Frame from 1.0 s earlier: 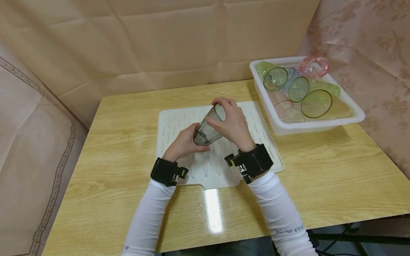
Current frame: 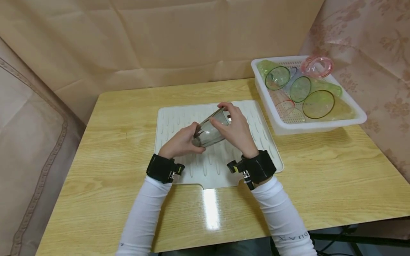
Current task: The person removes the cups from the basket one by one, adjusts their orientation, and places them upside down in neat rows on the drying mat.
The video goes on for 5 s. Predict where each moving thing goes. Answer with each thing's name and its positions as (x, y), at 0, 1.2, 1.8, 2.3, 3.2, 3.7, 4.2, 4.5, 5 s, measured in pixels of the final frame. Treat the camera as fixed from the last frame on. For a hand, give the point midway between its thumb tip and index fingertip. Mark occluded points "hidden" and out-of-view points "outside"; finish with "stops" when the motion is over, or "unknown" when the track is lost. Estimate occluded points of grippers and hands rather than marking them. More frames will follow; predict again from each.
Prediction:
smoky gray transparent cup: (211, 129) (204, 128) (199, 128) (199, 128) (199, 123) (199, 130) (196, 130) (196, 127) (185, 119)
left hand: (204, 141) (187, 132) (187, 129) (189, 126) (196, 116) (203, 123) (202, 123) (199, 119) (188, 111)
right hand: (215, 112) (213, 119) (200, 129) (199, 129) (201, 127) (196, 129) (193, 128) (198, 128) (212, 128)

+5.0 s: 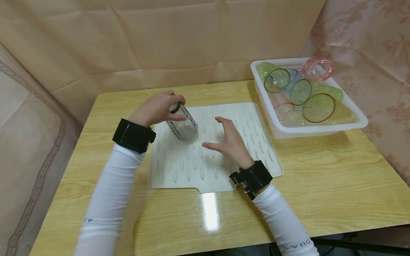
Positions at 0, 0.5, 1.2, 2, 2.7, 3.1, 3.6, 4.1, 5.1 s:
smoky gray transparent cup: (182, 123) (173, 111) (170, 107) (170, 108) (169, 104) stops
left hand: (186, 113) (177, 102) (175, 100) (177, 96) (188, 95) (197, 105) (199, 121) (195, 132) (186, 136)
right hand: (211, 131) (216, 134) (217, 133) (216, 137) (223, 131) (235, 127) (244, 128) (254, 125) (300, 108)

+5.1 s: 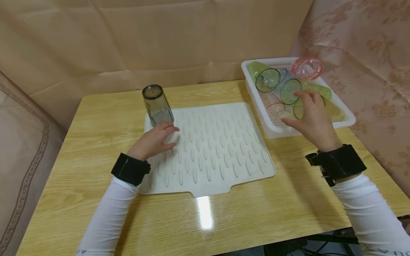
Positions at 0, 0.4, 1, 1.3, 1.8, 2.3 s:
yellow transparent cup: (318, 110) (318, 110) (313, 108) (312, 107) (314, 106) (314, 102)
right hand: (290, 108) (303, 107) (305, 105) (306, 105) (310, 103) (309, 100)

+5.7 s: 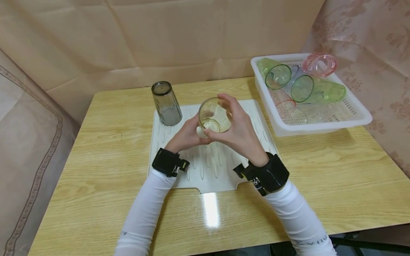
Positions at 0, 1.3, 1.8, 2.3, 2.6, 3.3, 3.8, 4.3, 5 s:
yellow transparent cup: (213, 119) (211, 131) (210, 133) (210, 134) (209, 135) (211, 133) (212, 124) (212, 115) (207, 104)
left hand: (213, 126) (205, 134) (203, 135) (199, 129) (197, 126) (199, 121) (206, 111) (212, 104) (211, 94)
right hand: (212, 113) (214, 130) (217, 132) (219, 134) (219, 135) (226, 140) (232, 143) (234, 147) (238, 148)

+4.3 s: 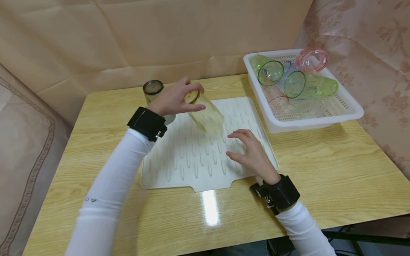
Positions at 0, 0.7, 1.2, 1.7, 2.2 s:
yellow transparent cup: (205, 113) (200, 102) (201, 100) stops
left hand: (204, 102) (204, 92) (208, 90) (212, 88) (209, 83)

